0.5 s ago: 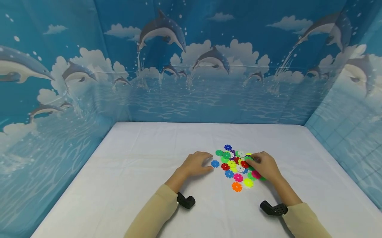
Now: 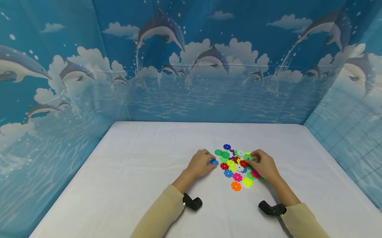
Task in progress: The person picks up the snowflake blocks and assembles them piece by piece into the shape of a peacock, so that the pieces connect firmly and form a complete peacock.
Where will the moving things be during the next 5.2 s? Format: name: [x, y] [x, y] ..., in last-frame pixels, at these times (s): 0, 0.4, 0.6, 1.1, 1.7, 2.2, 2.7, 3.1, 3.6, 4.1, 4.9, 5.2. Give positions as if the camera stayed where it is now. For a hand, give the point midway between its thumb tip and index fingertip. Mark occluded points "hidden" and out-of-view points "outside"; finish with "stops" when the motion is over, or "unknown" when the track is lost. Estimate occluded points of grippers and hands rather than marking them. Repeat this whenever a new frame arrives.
light blue snowflake block: [214, 163] [214, 162] [213, 162] [210, 163] [205, 166] [205, 171] stops
light green snowflake block: [249, 157] [247, 158] [245, 157] [226, 160] [212, 165] [210, 170] [210, 170] [212, 168] [211, 167] [211, 167] stops
purple snowflake block: hidden hidden hidden [248, 158] [248, 158] [248, 158] [248, 158] [248, 158] [247, 157] [247, 157] [228, 158] [216, 166]
left hand: [222, 163] [222, 163] [221, 162] [217, 161] [211, 165] [211, 170] [212, 171] [215, 175] stops
right hand: [255, 158] [253, 158] [252, 157] [233, 163] [219, 168] [216, 172] [216, 172] [217, 168] [239, 155] [254, 156] [234, 159] [223, 167]

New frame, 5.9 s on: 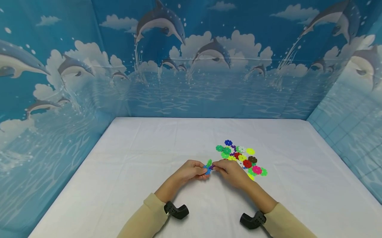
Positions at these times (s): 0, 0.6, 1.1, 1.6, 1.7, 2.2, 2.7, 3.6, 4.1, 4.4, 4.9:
light green snowflake block: [209, 163] [209, 164] [207, 161] [207, 160] [208, 160] [206, 157] [204, 157] [206, 162] [208, 161] [206, 159] [205, 158]
purple snowflake block: [212, 167] [212, 168] [213, 163] [212, 163] [212, 163] [212, 160] [209, 158] [211, 164] [212, 163] [211, 161] [210, 158]
brown snowflake block: [252, 160] [252, 160] [252, 160] [251, 159] [252, 159] [252, 158] [224, 160] [213, 169] [214, 168] [214, 166] [214, 163]
right hand: [218, 168] [217, 169] [232, 161] [257, 157] [258, 158] [259, 158] [231, 162] [218, 171] [219, 170] [229, 164] [251, 164]

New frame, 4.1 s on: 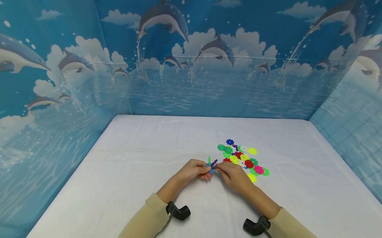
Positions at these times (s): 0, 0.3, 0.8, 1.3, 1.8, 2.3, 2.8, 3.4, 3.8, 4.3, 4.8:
purple snowflake block: [214, 163] [213, 160] [212, 158] [209, 156] [210, 157] [211, 160] [211, 160] [211, 160] [209, 161] [208, 159] [206, 158]
brown snowflake block: [216, 168] [217, 165] [216, 162] [214, 158] [215, 160] [216, 163] [216, 163] [216, 161] [215, 161] [213, 160] [212, 158]
red snowflake block: [249, 164] [249, 163] [249, 162] [231, 161] [218, 165] [217, 168] [217, 168] [220, 165] [219, 166] [217, 165] [216, 162]
pink snowflake block: [258, 170] [258, 170] [258, 170] [258, 170] [258, 170] [258, 170] [258, 170] [258, 170] [259, 170] [259, 170] [248, 166]
right hand: [221, 170] [231, 163] [253, 164] [235, 165] [223, 168] [222, 170] [222, 171] [224, 167] [238, 159] [263, 166] [253, 167]

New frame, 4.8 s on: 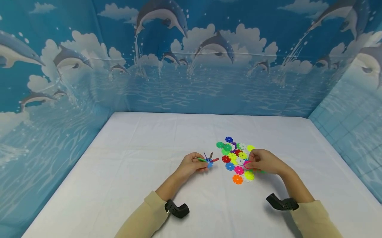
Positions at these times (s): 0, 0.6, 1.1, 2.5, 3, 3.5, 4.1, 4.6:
light blue snowflake block: [209, 164] [210, 163] [209, 163] [202, 156] [189, 138] stops
light green snowflake block: [202, 160] [203, 160] [202, 159] [195, 153] [183, 137] stops
purple snowflake block: [205, 156] [205, 156] [205, 155] [198, 149] [186, 133] stops
brown snowflake block: [211, 156] [210, 155] [210, 154] [202, 148] [190, 132] stops
red snowflake block: [215, 160] [215, 158] [215, 157] [207, 151] [194, 134] stops
pink snowflake block: [247, 164] [216, 163] [216, 163] [208, 156] [195, 138] stops
left hand: [213, 162] [213, 161] [212, 161] [205, 155] [194, 137] [193, 134] [187, 138] [222, 144]
right hand: [252, 164] [222, 166] [222, 166] [220, 166] [221, 167] [221, 167] [234, 159] [259, 144]

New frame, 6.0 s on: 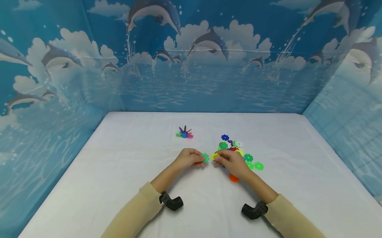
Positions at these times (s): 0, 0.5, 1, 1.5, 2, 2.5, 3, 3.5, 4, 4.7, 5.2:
teal green snowflake block: [205, 158] [204, 162] [203, 165] [202, 165] [201, 162] [201, 160] [202, 160] [202, 160] [202, 162] [203, 166] [204, 165]
yellow snowflake block: [215, 157] [211, 161] [209, 163] [207, 164] [208, 163] [206, 165] [207, 165] [208, 166] [208, 167] [207, 171] [210, 169]
white snowflake block: [239, 144] [239, 144] [239, 144] [239, 144] [239, 144] [240, 143] [239, 145] [213, 158] [209, 160] [208, 165] [210, 163]
left hand: [211, 158] [210, 162] [209, 165] [208, 165] [208, 161] [208, 160] [209, 162] [210, 162] [209, 163] [209, 167] [211, 166]
right hand: [220, 157] [216, 162] [215, 165] [213, 165] [214, 164] [243, 141] [242, 144] [217, 158] [215, 162] [213, 167] [231, 170]

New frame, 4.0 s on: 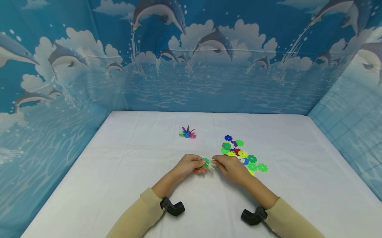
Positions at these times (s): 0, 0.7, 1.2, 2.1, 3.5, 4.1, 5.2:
teal green snowflake block: [205, 162] [206, 167] [207, 165] [208, 163] [205, 167] [205, 165] [169, 136]
yellow snowflake block: [211, 167] [210, 171] [213, 170] [212, 163] [211, 161] [210, 160] [170, 132]
white snowflake block: [212, 161] [211, 165] [213, 163] [210, 158] [205, 159] [204, 159] [166, 131]
orange snowflake block: [237, 179] [237, 179] [237, 179] [223, 168] [211, 167] [211, 165] [174, 133]
left hand: [212, 163] [212, 168] [213, 167] [213, 165] [215, 172] [210, 166] [172, 137]
right hand: [218, 162] [216, 168] [234, 171] [229, 169] [219, 167] stops

